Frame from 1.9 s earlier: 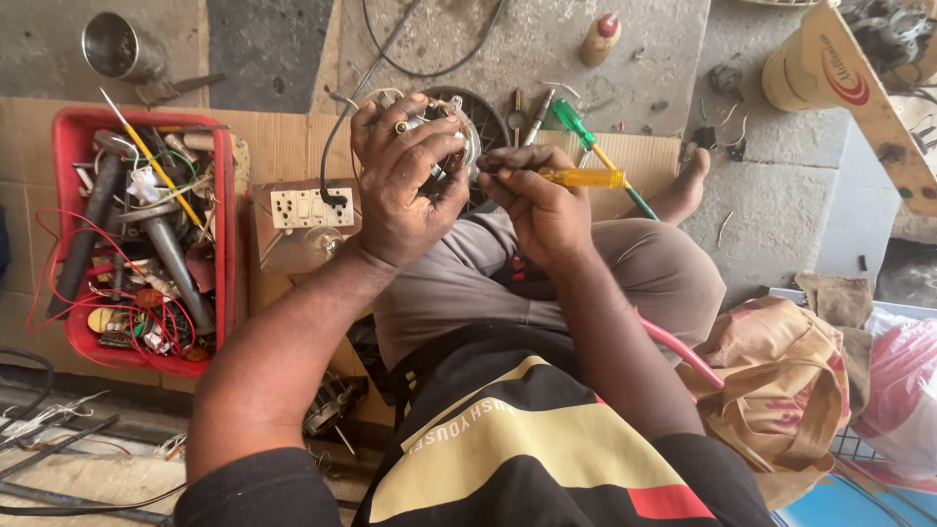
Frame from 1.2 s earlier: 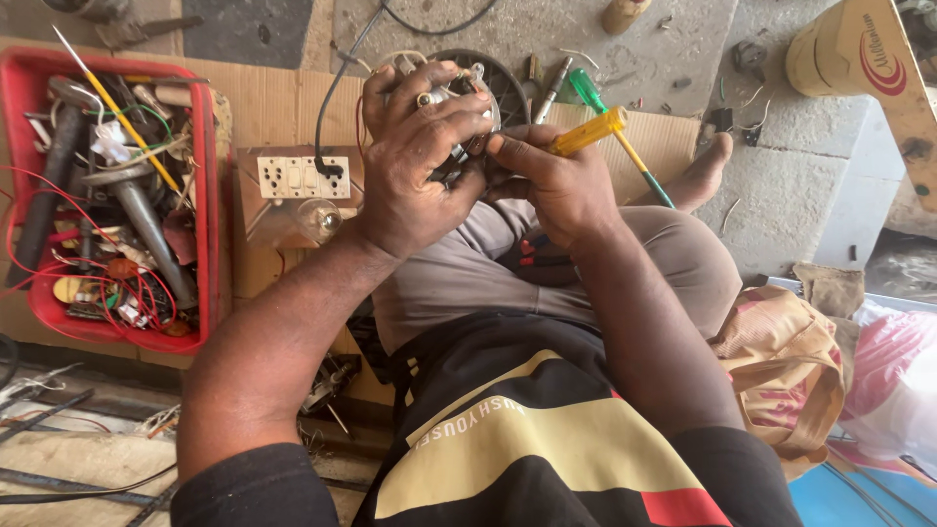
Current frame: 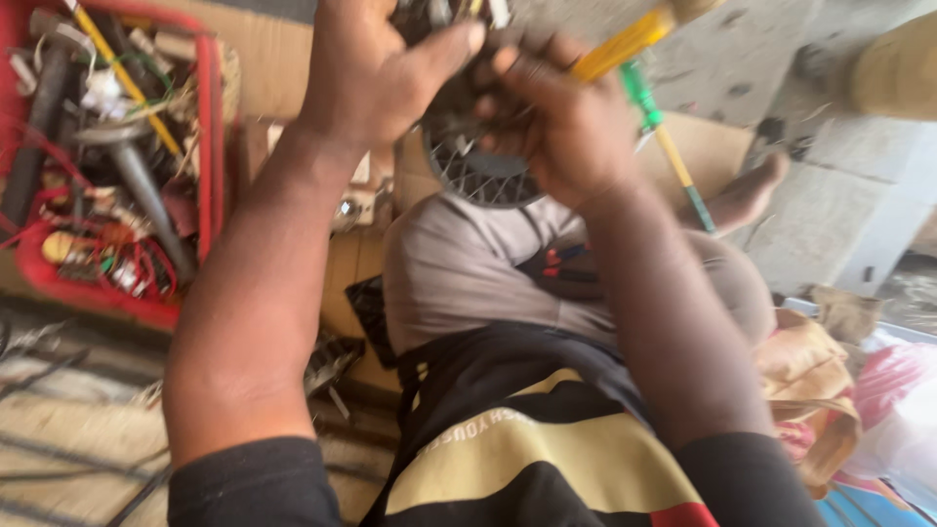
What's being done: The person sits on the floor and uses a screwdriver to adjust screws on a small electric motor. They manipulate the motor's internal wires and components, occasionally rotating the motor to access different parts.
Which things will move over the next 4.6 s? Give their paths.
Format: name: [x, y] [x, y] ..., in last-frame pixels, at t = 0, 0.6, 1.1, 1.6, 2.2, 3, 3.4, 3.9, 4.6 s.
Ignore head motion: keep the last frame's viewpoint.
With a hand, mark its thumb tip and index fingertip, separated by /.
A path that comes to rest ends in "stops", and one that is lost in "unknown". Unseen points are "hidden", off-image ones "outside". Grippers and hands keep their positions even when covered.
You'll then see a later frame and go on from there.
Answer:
small electric motor: hidden [488, 64] [495, 86] [501, 97] [516, 119] [518, 123] [518, 123] [525, 98] [529, 115]
yellow-handled screwdriver: [603, 56] [623, 139] [504, 126] [515, 133] [536, 175] [686, 212] [623, 233] [591, 213] [583, 223]
right hand: [514, 59]/[499, 48] [548, 151]/[581, 76] [479, 155]/[509, 30] [494, 154]/[513, 37] [530, 129]/[534, 76] [658, 185]/[652, 172] [621, 204]/[627, 169] [586, 163]/[574, 154] [570, 174]/[556, 167]

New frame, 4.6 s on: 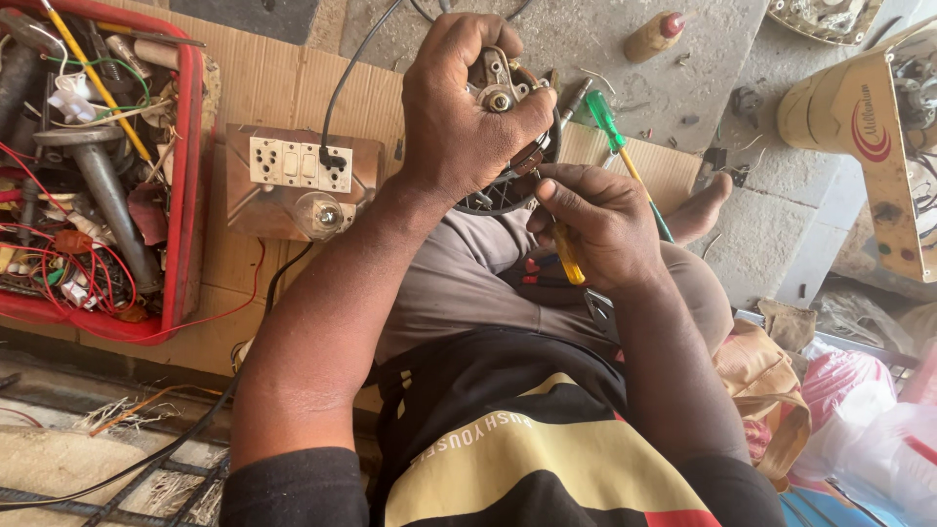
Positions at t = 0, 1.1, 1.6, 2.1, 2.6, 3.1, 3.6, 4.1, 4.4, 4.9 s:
yellow-handled screwdriver: [564, 246] [609, 222] [580, 257] [582, 271] [573, 260] [585, 270] [605, 290] [591, 303] [612, 287] [628, 291]
left hand: [545, 92]/[514, 51] [546, 89]/[517, 62] [518, 206]/[492, 112] [492, 216]/[464, 180] [498, 193]/[476, 162] [547, 168]/[519, 78] [545, 160]/[518, 80] [545, 153]/[515, 70] [538, 157]/[515, 75] [531, 164]/[512, 77]
right hand: [549, 186]/[532, 178] [594, 225]/[595, 174] [568, 221]/[561, 201] [563, 223]/[554, 209] [555, 210]/[546, 194] [557, 208]/[545, 198] [556, 204]/[550, 204] [548, 208]/[542, 196] [557, 197]/[550, 195] [563, 202]/[556, 197]

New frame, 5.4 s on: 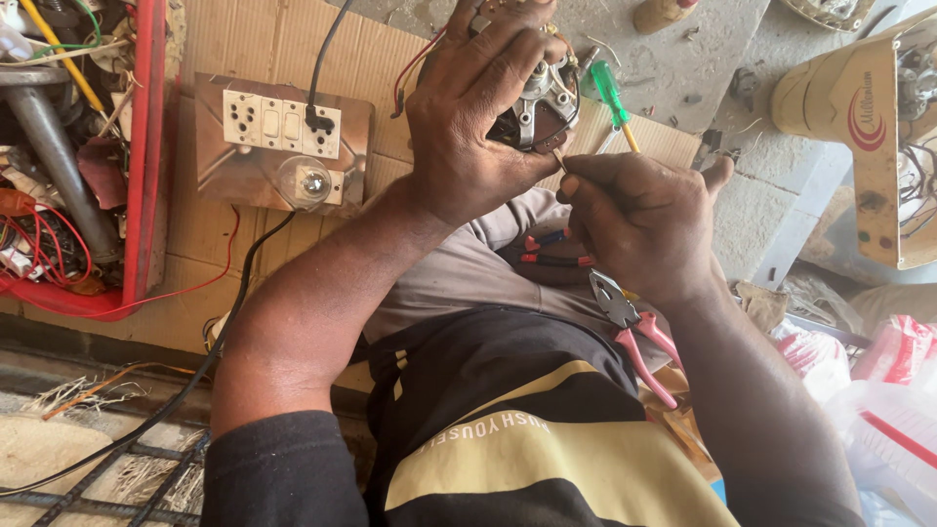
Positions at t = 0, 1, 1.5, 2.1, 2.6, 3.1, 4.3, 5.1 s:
yellow-handled screwdriver: [612, 256] [602, 272] [619, 280] [670, 255] [639, 284] [666, 261] [613, 285] [603, 252]
left hand: [558, 132]/[555, 41] [555, 134]/[544, 49] [562, 132]/[546, 55] [555, 139]/[556, 53] [566, 127]/[552, 38] [560, 133]/[554, 47] [563, 137]/[550, 50] [535, 181]/[518, 48]
right hand: [583, 188]/[573, 172] [570, 196]/[563, 179] [571, 184]/[560, 172] [590, 163]/[579, 171] [578, 175]/[570, 171] [589, 163]/[579, 170] [581, 190]/[575, 180] [576, 177]/[568, 166]

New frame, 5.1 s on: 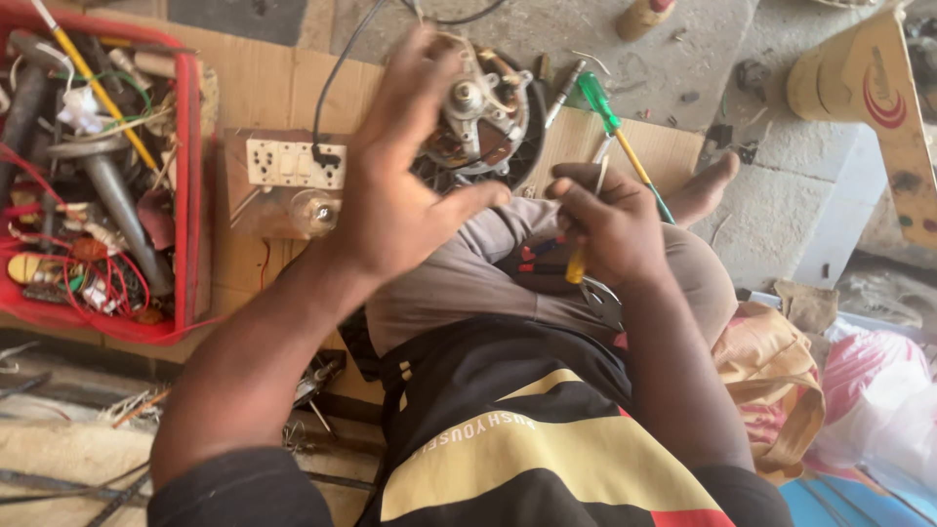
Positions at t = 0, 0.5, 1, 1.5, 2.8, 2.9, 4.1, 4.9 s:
small electric motor: [471, 111] [473, 122] [479, 147] [474, 150] [494, 151] [494, 151] [495, 158] [501, 161]
yellow-handled screwdriver: [581, 246] [611, 229] [571, 186] [566, 199] stops
carbon brush with spring: hidden hidden hidden hidden [646, 112] [646, 113] [713, 105] [537, 174]
left hand: [509, 182]/[460, 58] [488, 97]/[413, 51] [457, 185]/[500, 84] [479, 203]/[472, 132] [522, 139]/[506, 126] [521, 138]/[508, 127] [516, 146]/[499, 133] [514, 129]/[507, 125]
right hand: [567, 177]/[561, 167] [597, 170]/[591, 160] [553, 184]/[551, 156] [660, 102]/[668, 108] [658, 119]/[672, 99] [655, 121]/[669, 101] [725, 116]/[725, 89] [561, 214]/[565, 195]

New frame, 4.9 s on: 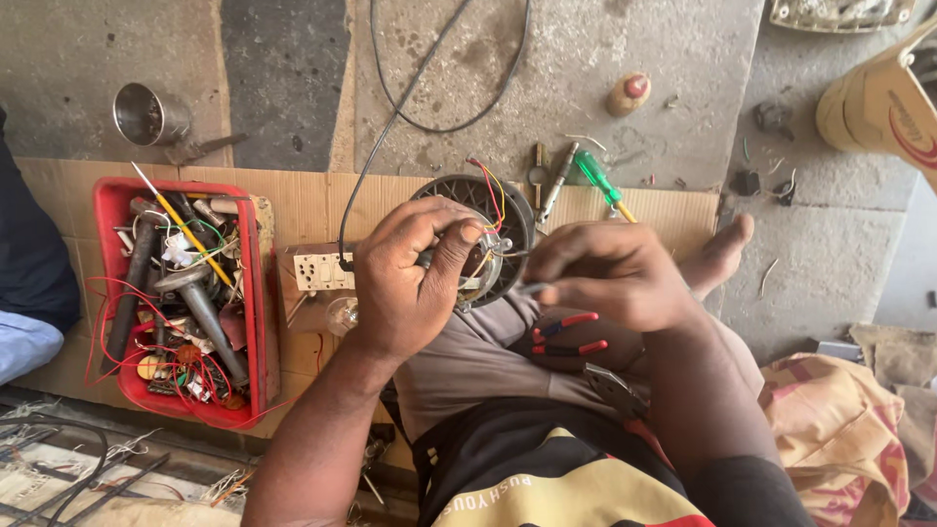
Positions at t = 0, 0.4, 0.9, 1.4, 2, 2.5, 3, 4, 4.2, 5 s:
small electric motor: [466, 256] [466, 257] [463, 251] [458, 259] [469, 247] [477, 232] [476, 242] [478, 245] stops
carbon brush with spring: [520, 255] [513, 253] [540, 232] [542, 262] [524, 234] hidden hidden [531, 228] [526, 233] [518, 234]
left hand: [473, 224]/[470, 218] [477, 236]/[470, 224] [490, 279]/[486, 260] [424, 229]/[420, 217] [471, 209]/[458, 200] [477, 196]/[467, 188] [474, 197]/[464, 190] [470, 198]/[461, 191] [472, 201]/[462, 194] [470, 204]/[461, 199]
right hand: [551, 293]/[551, 274] [526, 263]/[523, 249] [563, 248]/[566, 233] [560, 275]/[559, 257] [540, 232]/[532, 232] [529, 214]/[521, 221] [527, 214]/[518, 216] [543, 228]/[542, 211] [538, 238]/[536, 223] [527, 241]/[526, 230]

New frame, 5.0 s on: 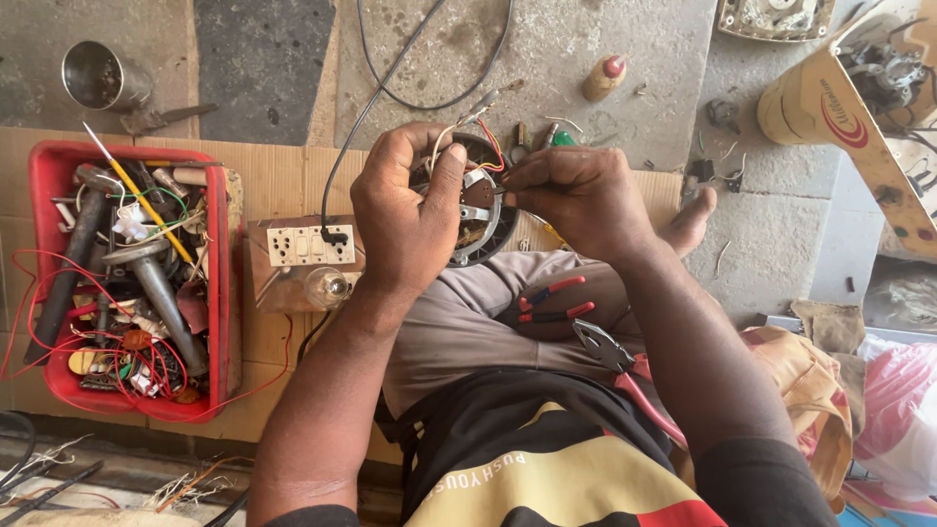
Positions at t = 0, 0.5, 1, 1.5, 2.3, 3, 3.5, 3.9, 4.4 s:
small metal clip: hidden hidden hidden hidden hidden [624, 146] [577, 178] [562, 187] [533, 188]
left hand: [457, 149]/[447, 143] [458, 153]/[447, 147] [462, 154]/[450, 145] [461, 156]/[449, 143] [454, 187]/[436, 174] [454, 183]/[434, 175] [457, 152]/[439, 147] [460, 139]/[447, 136] [458, 143]/[444, 143]
right hand: [510, 199]/[510, 187] [503, 202]/[499, 188] [513, 207]/[512, 188] [547, 195]/[546, 161] [596, 134]/[617, 142] [625, 130]/[628, 120] [590, 182]/[596, 168] [573, 192]/[584, 180] [546, 196]/[555, 189]

